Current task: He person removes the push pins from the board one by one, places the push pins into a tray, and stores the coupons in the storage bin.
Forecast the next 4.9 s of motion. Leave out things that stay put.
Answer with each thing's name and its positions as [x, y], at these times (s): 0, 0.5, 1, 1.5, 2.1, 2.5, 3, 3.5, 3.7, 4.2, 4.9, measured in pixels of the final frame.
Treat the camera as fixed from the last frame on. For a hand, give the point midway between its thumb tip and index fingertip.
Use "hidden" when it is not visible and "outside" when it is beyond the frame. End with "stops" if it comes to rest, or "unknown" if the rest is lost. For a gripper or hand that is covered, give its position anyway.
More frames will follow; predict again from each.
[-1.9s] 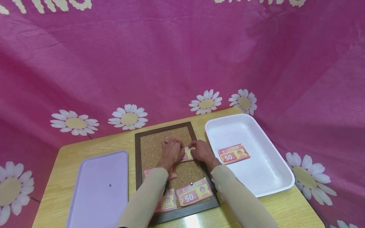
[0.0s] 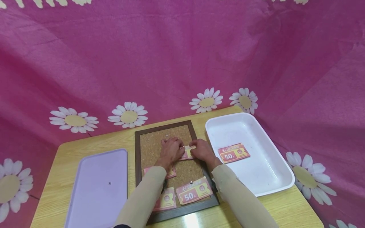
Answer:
pink and yellow coupon stack: [185, 153] [185, 153] [185, 153] [185, 153] [187, 153] [185, 152] [184, 150] [185, 149] [186, 149] [190, 147] [196, 145]
left hand: [185, 146] [185, 146] [185, 146] [185, 146] [185, 146] [182, 145] [179, 144] [177, 143] [175, 144] [170, 145] [161, 150]
right hand: [193, 147] [193, 147] [193, 148] [193, 148] [193, 148] [193, 147] [193, 145] [193, 142] [194, 141] [197, 139] [204, 137]

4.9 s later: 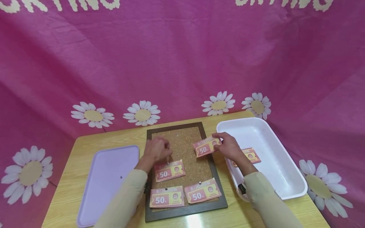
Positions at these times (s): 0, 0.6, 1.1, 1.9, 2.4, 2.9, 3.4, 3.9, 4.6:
pink and yellow coupon stack: [207, 146] [215, 145] [222, 146] [229, 147] [232, 146] [237, 148] [238, 152] [239, 156] [240, 159]
left hand: [172, 149] [164, 151] [154, 155] [141, 163] [133, 167] [125, 171] [122, 174] [121, 178] [121, 178]
right hand: [215, 139] [224, 137] [230, 139] [238, 142] [241, 141] [247, 142] [247, 147] [247, 152] [245, 155]

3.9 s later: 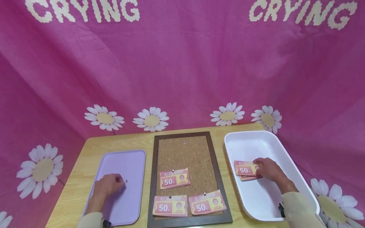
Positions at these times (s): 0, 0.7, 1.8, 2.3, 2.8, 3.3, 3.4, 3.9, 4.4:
pink and yellow coupon stack: [249, 168] [250, 172] [257, 174] stops
left hand: [126, 181] [127, 182] [131, 177] [138, 173] [142, 173] [148, 172] [149, 172] [157, 171] [161, 171]
right hand: [255, 164] [253, 168] [247, 160] [237, 155] [229, 154] [221, 152] [219, 152] [211, 153] [205, 156]

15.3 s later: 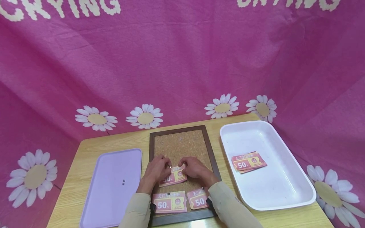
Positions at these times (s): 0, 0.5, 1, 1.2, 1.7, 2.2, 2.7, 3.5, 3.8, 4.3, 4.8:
pink and yellow coupon stack: [172, 176] [172, 176] [172, 176] [172, 176] [172, 176] [172, 176] [173, 176] [178, 173] [180, 171] [186, 168] [192, 166]
small metal push pin: [170, 167] [170, 167] [170, 167] [170, 167] [170, 165] [167, 166] [165, 166] [157, 168] [154, 169] [148, 170] [141, 173]
left hand: [173, 165] [173, 165] [172, 165] [172, 165] [172, 165] [172, 165] [172, 166] [164, 167] [160, 168] [153, 170] [146, 173]
right hand: [183, 167] [183, 167] [183, 167] [183, 167] [183, 167] [183, 167] [183, 166] [187, 160] [188, 159] [192, 156] [197, 154]

